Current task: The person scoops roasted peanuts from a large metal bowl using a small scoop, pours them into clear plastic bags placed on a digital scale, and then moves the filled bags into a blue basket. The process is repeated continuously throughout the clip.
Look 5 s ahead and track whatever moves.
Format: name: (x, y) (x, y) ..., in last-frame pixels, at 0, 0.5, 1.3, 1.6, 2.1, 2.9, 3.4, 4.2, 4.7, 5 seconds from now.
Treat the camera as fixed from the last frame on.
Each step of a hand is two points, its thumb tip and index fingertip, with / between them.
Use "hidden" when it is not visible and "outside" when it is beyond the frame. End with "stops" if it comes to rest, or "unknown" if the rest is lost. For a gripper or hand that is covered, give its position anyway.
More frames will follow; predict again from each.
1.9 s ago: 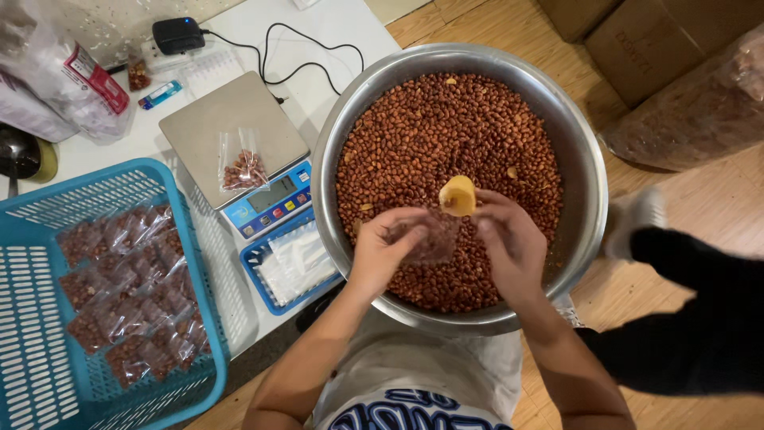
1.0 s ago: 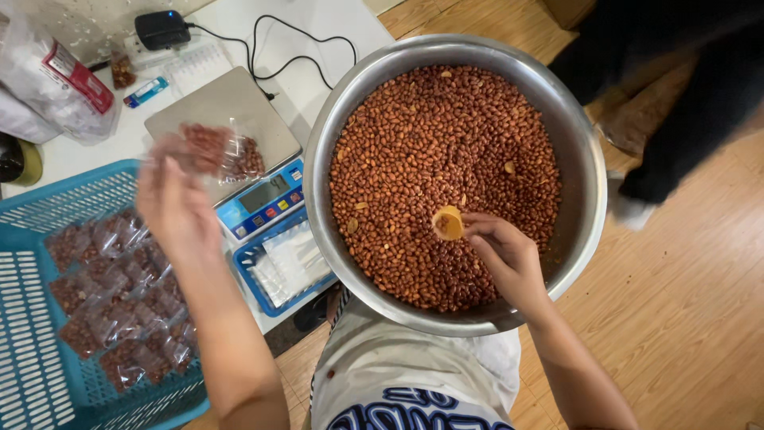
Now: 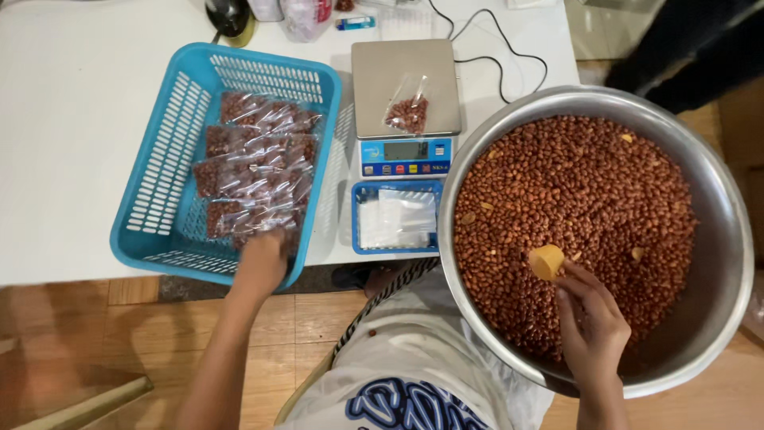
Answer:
small yellow scoop: (547, 262) (570, 255) (610, 244) (613, 238) (581, 268) (557, 249) (544, 265) (535, 272) (617, 243) (634, 249)
clear plastic peanut bag: (272, 233) (288, 235) (288, 235) (288, 235) (288, 235) (288, 235) hidden hidden hidden hidden
clear plastic peanut bag: (407, 109) (407, 109) (407, 109) (407, 109) (407, 109) (511, 292) (262, 238) (283, 239) stops
clear plastic peanut bag: hidden hidden (538, 255) (539, 265) (409, 113) stops
clear plastic peanut bag: hidden hidden hidden hidden hidden hidden hidden (410, 205) (562, 257) (567, 231)
left hand: (277, 246)/(282, 248) (428, 239)/(435, 220) (537, 251)/(544, 232) (551, 253)/(559, 236) (412, 91)/(409, 90) (520, 279)/(529, 254) (249, 238)/(252, 237) (415, 218)/(421, 220) (559, 261)/(565, 238) (563, 219)/(575, 211)
right hand: (562, 289)/(560, 279) (592, 295)/(598, 287) (628, 277)/(624, 267) (618, 276)/(617, 266) (600, 292)/(593, 285) (577, 284)/(574, 272) (559, 291)/(558, 279) (567, 283)/(556, 277) (634, 280)/(630, 271) (634, 269)/(634, 266)

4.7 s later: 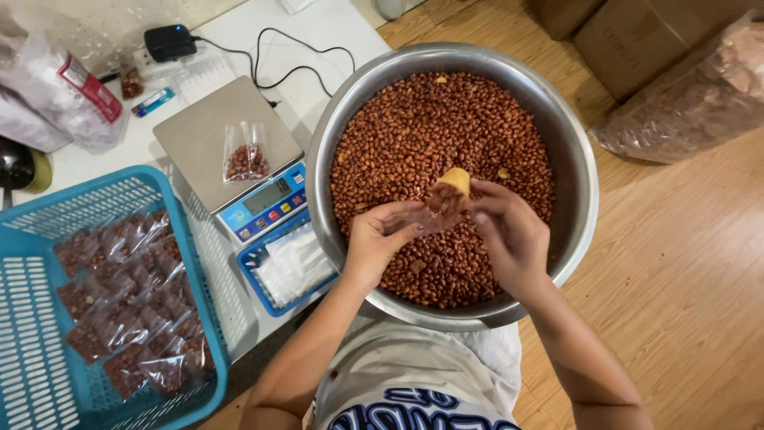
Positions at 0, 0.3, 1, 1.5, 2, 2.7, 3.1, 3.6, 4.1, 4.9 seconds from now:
small yellow scoop: (451, 189) (479, 177) (470, 168) (469, 170) (453, 207) (457, 177) (455, 212) (453, 209) (450, 205) (445, 226)
clear plastic peanut bag: (246, 155) (246, 155) (246, 155) (246, 155) (246, 155) (246, 155) (246, 155) (194, 135) (420, 267) (130, 377)
clear plastic peanut bag: (427, 220) (415, 199) (432, 219) (425, 208) (421, 216) (437, 220) (297, 172) (240, 159) stops
left hand: (425, 226)/(420, 203) (404, 191)/(410, 178) (423, 205)/(423, 188) (415, 199)/(420, 190) (405, 196)/(420, 185) (432, 206)/(443, 191) (273, 150)/(294, 150) (188, 130)/(126, 111) (420, 252)/(422, 220) (160, 388)/(155, 376)
right hand: (480, 211)/(473, 206) (488, 193)/(487, 191) (498, 185)/(490, 180) (498, 187)/(489, 183) (475, 213)/(466, 212) (477, 201)/(474, 197) (467, 221)/(467, 215) (473, 229)/(467, 222) (475, 230)/(467, 221) (472, 235)/(465, 237)

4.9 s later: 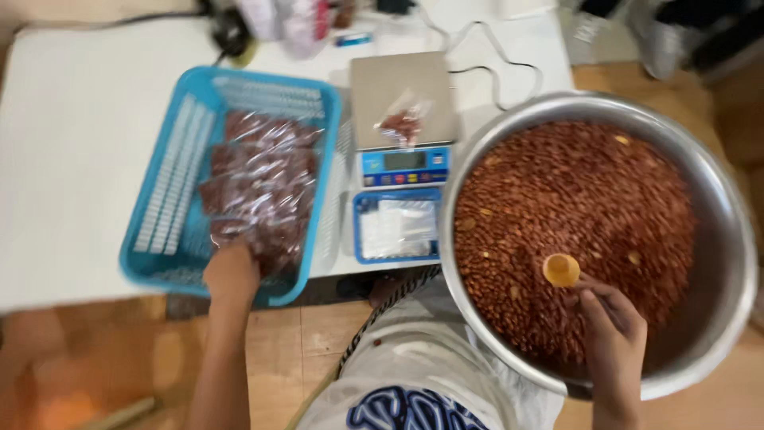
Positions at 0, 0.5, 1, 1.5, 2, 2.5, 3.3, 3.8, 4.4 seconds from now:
small yellow scoop: (561, 270) (561, 261) (562, 252) (621, 246) (573, 269) (591, 266) (546, 272) (554, 265) (564, 257)
clear plastic peanut bag: (402, 122) (402, 122) (402, 122) (402, 122) (402, 122) (475, 198) (216, 235) (223, 240) (223, 240)
clear plastic peanut bag: hidden hidden (493, 223) (555, 269) (407, 123) stops
left hand: (244, 262)/(243, 251) (421, 238)/(426, 230) (494, 223)/(497, 218) (562, 262)/(570, 245) (403, 102)/(398, 98) (464, 177)/(490, 190) (199, 230)/(199, 233) (413, 243)/(427, 226) (507, 236)/(509, 223)
right hand: (585, 292)/(576, 290) (573, 306)/(573, 303) (588, 275)/(577, 265) (629, 280)/(626, 272) (592, 296)/(586, 289) (607, 296)/(602, 290) (558, 299)/(556, 291) (576, 322)/(573, 318) (593, 279)/(580, 275)

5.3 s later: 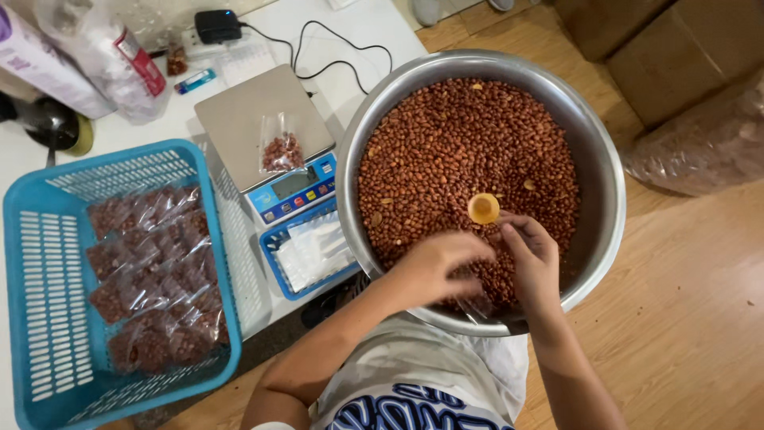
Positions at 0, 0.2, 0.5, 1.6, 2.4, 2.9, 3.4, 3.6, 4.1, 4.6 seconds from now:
small yellow scoop: (483, 209) (498, 219) (477, 238) (472, 237) (472, 244) (522, 246) (455, 237) (480, 204) (501, 186) (470, 232)
clear plastic peanut bag: (281, 146) (281, 146) (281, 146) (281, 146) (123, 348) (112, 351) stops
clear plastic peanut bag: (470, 296) (477, 301) (480, 274) (309, 160) (276, 148) (276, 148) (276, 148) (276, 148) (276, 148) (249, 119)
clear plastic peanut bag: hidden hidden hidden hidden hidden hidden (319, 213) (429, 222) (440, 232) (272, 145)
left hand: (484, 287)/(497, 257) (474, 306)/(485, 289) (478, 265)/(490, 264) (300, 139)/(306, 146) (103, 346)/(101, 340) (345, 260)/(349, 233) (320, 204)/(311, 202) (422, 222)/(421, 205) (434, 213)/(438, 202) (252, 123)/(240, 114)
right hand: (505, 224)/(496, 223) (519, 232)/(513, 230) (495, 246)/(492, 245) (492, 246)/(488, 238) (496, 258)/(490, 253) (529, 257)/(525, 251) (490, 246)/(478, 249) (509, 220)/(497, 217) (511, 216)/(513, 209) (493, 244)/(485, 238)

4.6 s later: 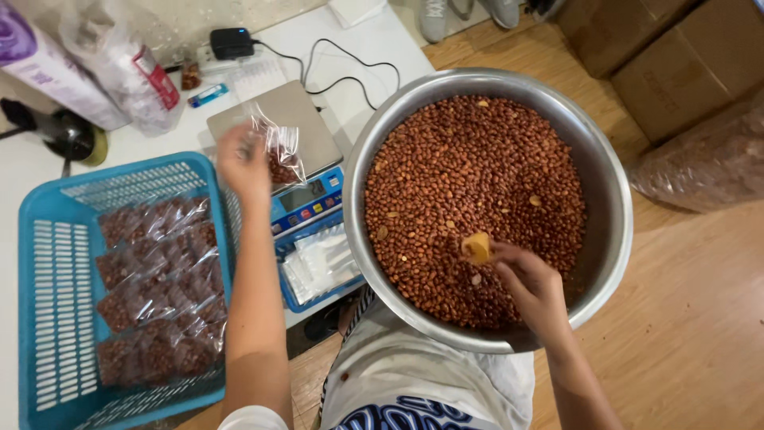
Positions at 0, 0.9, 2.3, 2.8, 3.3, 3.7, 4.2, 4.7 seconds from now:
small yellow scoop: (476, 247) (451, 237) (564, 161) (460, 254) (488, 220) (504, 214) (474, 250) (444, 225)
clear plastic peanut bag: (260, 134) (456, 295) (214, 210) hidden hidden hidden hidden hidden
clear plastic peanut bag: (282, 159) (286, 159) (286, 159) (286, 159) (286, 159) (286, 159) (234, 135) (405, 259)
clear plastic peanut bag: hidden hidden hidden (327, 249) (449, 246) (409, 225) (275, 161) (275, 161)
left hand: (264, 137)/(252, 129) (461, 282)/(470, 259) (228, 209)/(232, 198) (321, 253)/(326, 250) (451, 256)/(451, 231) (397, 208)/(397, 195) (240, 132)/(231, 126) (387, 228)/(407, 215)
right hand: (499, 260)/(491, 254) (476, 245)/(466, 243) (572, 174)/(575, 175) (484, 260)/(475, 260) (516, 248)/(506, 239) (517, 237)/(514, 233) (492, 267)/(488, 257) (467, 234)/(459, 232)

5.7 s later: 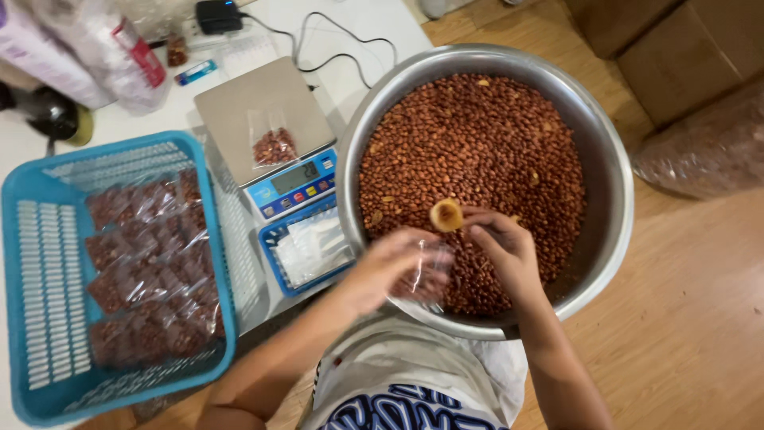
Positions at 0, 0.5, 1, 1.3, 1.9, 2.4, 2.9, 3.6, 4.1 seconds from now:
small yellow scoop: (446, 215) (444, 218) (485, 221) (446, 241) (470, 210) (466, 235) (454, 205) (434, 222) (427, 233)
clear plastic peanut bag: (423, 272) (183, 192) stops
clear plastic peanut bag: (273, 141) (273, 141) (273, 141) (273, 141) (273, 141) (273, 141) (324, 167) (447, 279) (447, 288)
clear plastic peanut bag: hidden hidden hidden (310, 199) (453, 233) (281, 150) (276, 141) stops
left hand: (439, 261)/(448, 247) (191, 181)/(182, 176) (344, 256)/(352, 241) (293, 206)/(298, 194) (455, 231)/(451, 205) (265, 134)/(262, 134) (301, 160)/(297, 145) (433, 266)/(443, 246) (450, 265)/(466, 255)
right hand: (471, 224)/(462, 223) (469, 227)/(459, 228) (494, 233)/(493, 229) (477, 243)/(467, 244) (490, 237)/(484, 230) (488, 245)/(482, 239) (479, 219)/(469, 214) (461, 229)/(450, 228) (453, 237)/(443, 237)

